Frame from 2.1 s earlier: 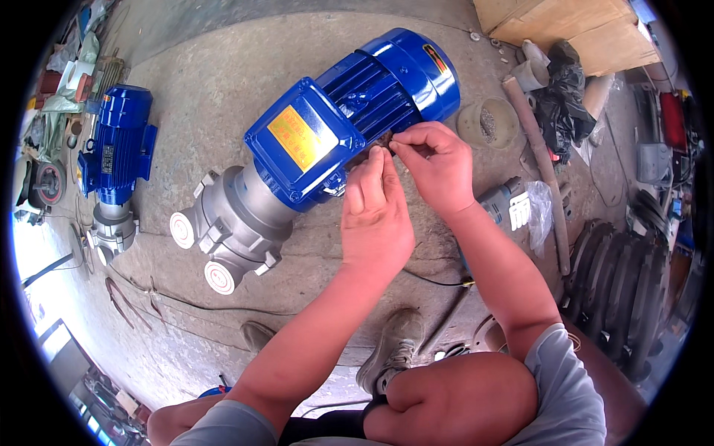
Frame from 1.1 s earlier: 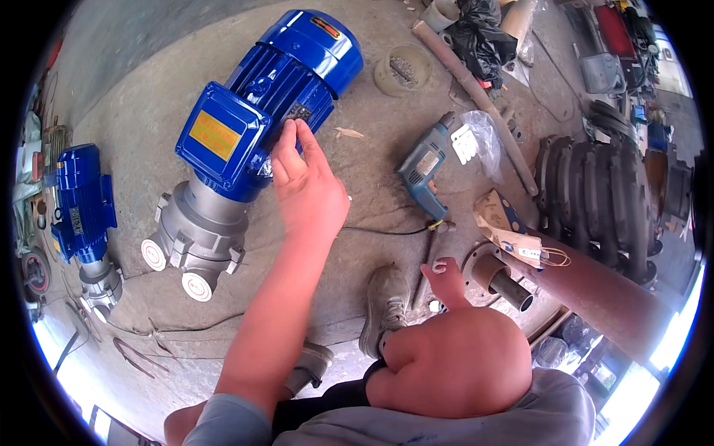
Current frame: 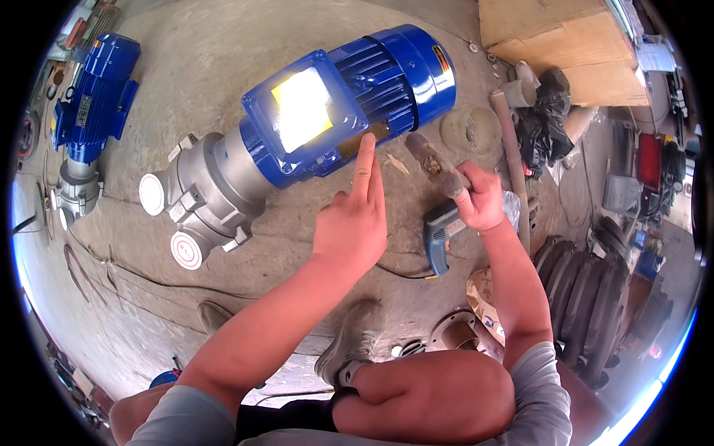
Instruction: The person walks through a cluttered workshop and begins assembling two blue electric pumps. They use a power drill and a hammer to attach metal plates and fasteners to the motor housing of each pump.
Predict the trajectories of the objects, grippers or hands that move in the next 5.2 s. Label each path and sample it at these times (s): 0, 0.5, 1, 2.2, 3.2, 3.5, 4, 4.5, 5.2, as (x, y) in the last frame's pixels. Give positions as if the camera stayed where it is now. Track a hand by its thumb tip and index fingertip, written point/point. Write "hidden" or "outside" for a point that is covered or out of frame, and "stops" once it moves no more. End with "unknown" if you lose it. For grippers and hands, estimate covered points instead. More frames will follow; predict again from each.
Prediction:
hammer with dark handle: (442, 173) (437, 180) (413, 159) (482, 234) (456, 258) stops
blue-grey corded power drill: (443, 223) (443, 223) (443, 223) (443, 223) (454, 216) (474, 271) (396, 245) stops
left hand: (362, 219)/(365, 163) (365, 211)/(364, 161) (362, 210)/(362, 162) (361, 210)/(363, 178) (384, 211)/(381, 191) (388, 209)/(385, 189) (386, 197)/(388, 179) (389, 197)/(385, 172) (386, 191)/(383, 164)
right hand: (446, 188)/(458, 179) (437, 185)/(448, 174) (424, 175)/(441, 166) (471, 257)/(461, 252) (428, 255)/(449, 249) (431, 320)/(453, 281) (410, 307)/(423, 267) (407, 299)/(420, 267) (403, 319)/(408, 278)

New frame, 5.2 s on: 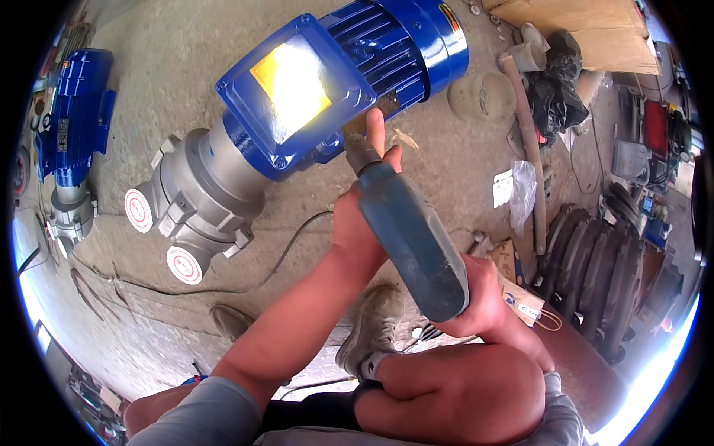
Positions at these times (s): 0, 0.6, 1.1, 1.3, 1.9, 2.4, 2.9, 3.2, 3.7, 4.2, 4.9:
left hand: (397, 171)/(391, 141) (397, 173)/(387, 142) (400, 170)/(381, 126) stops
right hand: (426, 311)/(429, 266) (430, 303)/(430, 276) (430, 303)/(434, 278) (431, 304)/(434, 278) (433, 301)/(433, 280) (429, 311)/(426, 258) (431, 306)/(432, 275) (432, 304)/(433, 279) (433, 301)/(435, 280) (433, 301)/(432, 278) (434, 300)/(433, 275)

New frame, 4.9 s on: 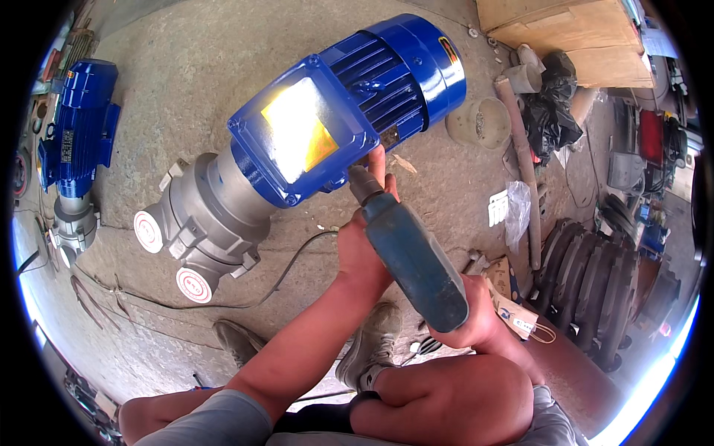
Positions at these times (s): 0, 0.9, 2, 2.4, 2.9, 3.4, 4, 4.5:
blue-grey corded power drill: (411, 255) (411, 254) (470, 291) (456, 252) (449, 254) stops
left hand: (395, 197)/(377, 156) (395, 197)/(385, 164) (386, 213)/(382, 172) (390, 222)/(384, 175) (392, 231)/(387, 179) (393, 227)/(389, 176) (387, 215)/(375, 174) (375, 212)/(374, 166)
right hand: (430, 318)/(430, 295) (429, 317)/(432, 297) (453, 324)/(455, 301) (437, 300)/(457, 274) (463, 342)/(469, 328) (469, 346)/(473, 337) (369, 216)/(376, 154) (430, 193)/(428, 180)

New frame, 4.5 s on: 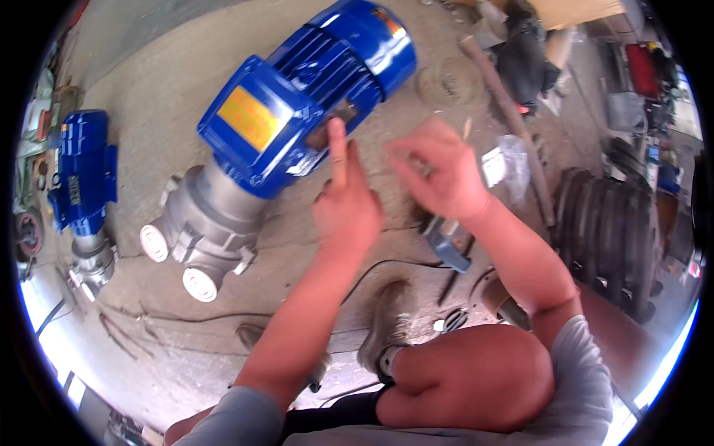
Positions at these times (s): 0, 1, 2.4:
left hand: (363, 188)/(351, 143) (362, 189)/(349, 142) (367, 189)/(361, 174)
right hand: (406, 156)/(401, 142) (454, 82)/(452, 80) (332, 148)/(333, 141)

